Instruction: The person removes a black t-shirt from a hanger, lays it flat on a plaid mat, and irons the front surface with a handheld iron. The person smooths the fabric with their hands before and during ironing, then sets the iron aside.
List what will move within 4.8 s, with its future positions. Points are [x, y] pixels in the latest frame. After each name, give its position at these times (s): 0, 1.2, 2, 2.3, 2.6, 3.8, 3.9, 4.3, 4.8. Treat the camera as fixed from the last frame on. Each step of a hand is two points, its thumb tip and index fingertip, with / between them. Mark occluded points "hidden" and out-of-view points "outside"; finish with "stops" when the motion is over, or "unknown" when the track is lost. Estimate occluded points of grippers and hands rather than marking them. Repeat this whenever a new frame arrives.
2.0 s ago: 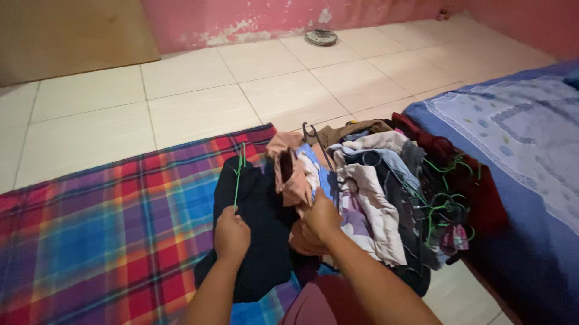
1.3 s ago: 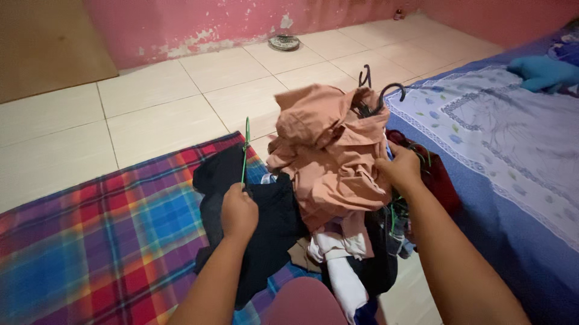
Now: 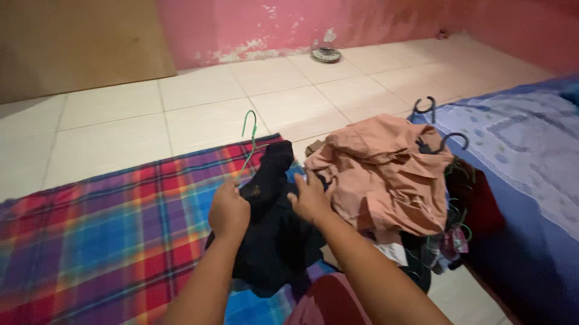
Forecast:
black t-shirt: [270, 226] [179, 250] [185, 254] [190, 253] [200, 248] [200, 248] [198, 248] [202, 249] [209, 240]
green wire hanger: [249, 161] [125, 182] [184, 210] [199, 198] [213, 194] [232, 182] [233, 181] [228, 177] [184, 176]
left hand: [234, 189]/[236, 183] [79, 222]/[87, 208] [139, 240]/[141, 232] [129, 241]/[124, 235] [132, 240]/[130, 234] [134, 239]/[134, 243] [133, 240]/[133, 244] [124, 238]/[127, 241] [139, 241]/[138, 237]
right hand: [289, 198]/[297, 174] [209, 230]/[217, 199] [199, 197]/[204, 197] [217, 182]/[222, 185] [228, 177]/[234, 185] [222, 183]/[222, 187] [222, 182]/[223, 186] [221, 178]/[222, 181] [217, 177]/[216, 178]

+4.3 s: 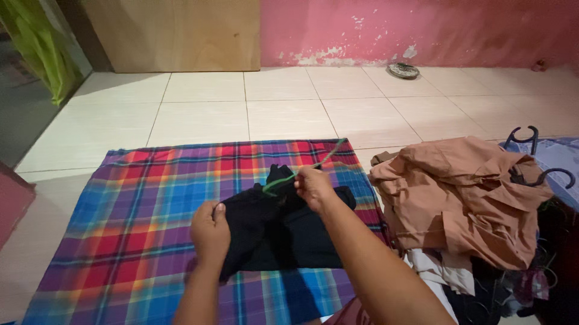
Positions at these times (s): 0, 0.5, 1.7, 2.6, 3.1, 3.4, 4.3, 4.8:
black t-shirt: [279, 230] [281, 225] [296, 229] [296, 226] [307, 211] [307, 211] [295, 221] [285, 227]
green wire hanger: [306, 172] [273, 161] [309, 162] [331, 144] [358, 145] [357, 136] [350, 133] [350, 133]
left hand: [221, 203]/[221, 206] [227, 210]/[225, 207] [249, 180]/[250, 183] [266, 181]/[259, 172] [319, 179]/[314, 167] [331, 175]/[327, 164] [283, 208]/[272, 195] [243, 219]/[242, 212]
right hand: [299, 171]/[299, 174] [300, 168]/[298, 170] [341, 148]/[346, 152] [378, 183]/[373, 186] [372, 189]/[369, 185] [369, 172]/[365, 174] [332, 207]/[343, 195] [325, 207]/[326, 209]

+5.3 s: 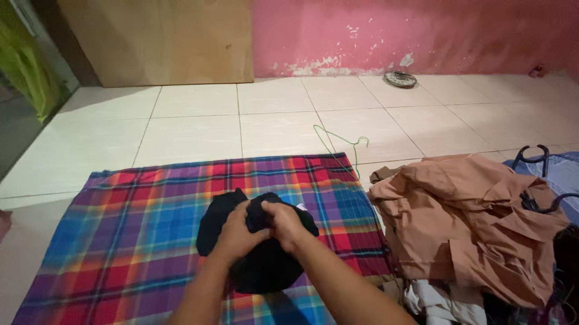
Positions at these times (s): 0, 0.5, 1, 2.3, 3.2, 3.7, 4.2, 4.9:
black t-shirt: [260, 244] [246, 251] [238, 272] [230, 280] [237, 285] [233, 277] [240, 262] [239, 291]
left hand: [262, 231]/[246, 203] [235, 226]/[241, 216] [244, 257]/[233, 239] [210, 238]/[210, 222] [226, 236]/[217, 228] [201, 231]/[203, 217] [233, 220]/[214, 199] [212, 261]/[192, 240]
right hand: [266, 205]/[259, 210] [265, 233]/[277, 209] [271, 223]/[260, 213] [259, 240]/[256, 228] [264, 229]/[261, 222] [250, 256]/[251, 238] [272, 193]/[270, 184] [268, 237]/[262, 232]

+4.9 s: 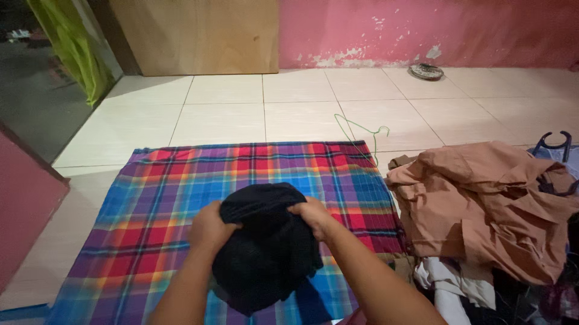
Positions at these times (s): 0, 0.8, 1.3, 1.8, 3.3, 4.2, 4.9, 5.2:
left hand: [240, 224]/[222, 206] [248, 212]/[249, 201] [246, 211]/[236, 199] [258, 221]/[254, 209] [242, 184]/[249, 191] [237, 207]/[237, 192] [271, 213]/[263, 215] [263, 204]/[258, 199]
right hand: [290, 208]/[285, 205] [287, 209]/[291, 202] [278, 236]/[272, 227] [277, 203]/[268, 198] [261, 203]/[267, 209] [296, 171]/[297, 168] [302, 167]/[302, 166] [298, 165]/[297, 166]

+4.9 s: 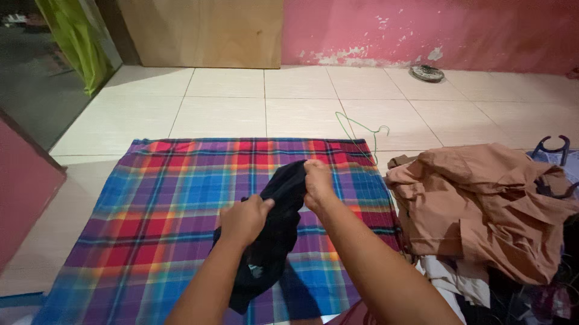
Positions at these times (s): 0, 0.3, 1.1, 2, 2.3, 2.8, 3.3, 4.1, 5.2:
black t-shirt: [270, 233] [267, 235] [263, 236] [268, 236] [268, 235] [267, 236] [272, 228] [275, 227] [261, 219]
left hand: [272, 208]/[264, 210] [264, 199]/[259, 194] [248, 170]/[258, 186] [272, 197]/[269, 184] [259, 197]/[263, 191] [254, 165]/[260, 177] [250, 199]/[248, 200] [214, 226]/[214, 229] [217, 174]/[219, 176]
right hand: [304, 163]/[304, 163] [300, 162]/[299, 163] [270, 194]/[273, 202] [294, 163]/[277, 165] [293, 166]/[283, 168] [264, 194]/[274, 182] [289, 154]/[297, 154] [334, 153]/[344, 147] [296, 170]/[292, 175]

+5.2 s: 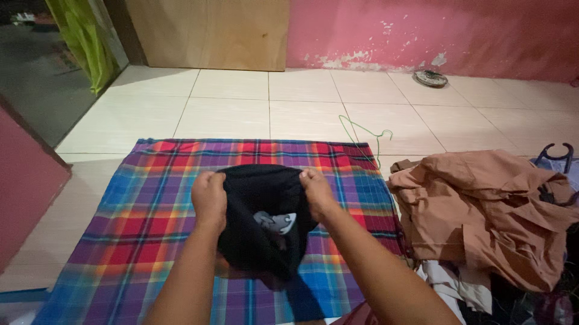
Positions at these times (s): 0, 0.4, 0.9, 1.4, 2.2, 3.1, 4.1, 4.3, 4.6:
black t-shirt: [264, 221] [275, 231] [277, 227] [267, 229] [268, 235] [273, 225] [284, 222] [284, 226] [281, 233]
left hand: [221, 175]/[223, 177] [262, 201]/[251, 184] [247, 196]/[248, 194] [239, 180]/[244, 192] [255, 196]/[257, 211] [235, 202]/[227, 201] [278, 231]/[277, 237] [272, 223]/[268, 218] [260, 215]/[253, 202]
right hand: [300, 173]/[296, 177] [296, 169]/[293, 174] [303, 160]/[299, 165] [266, 203]/[273, 197] [277, 199]/[278, 213] [299, 150]/[290, 157] [306, 172]/[314, 159] [304, 173]/[309, 164] [295, 185]/[287, 176]

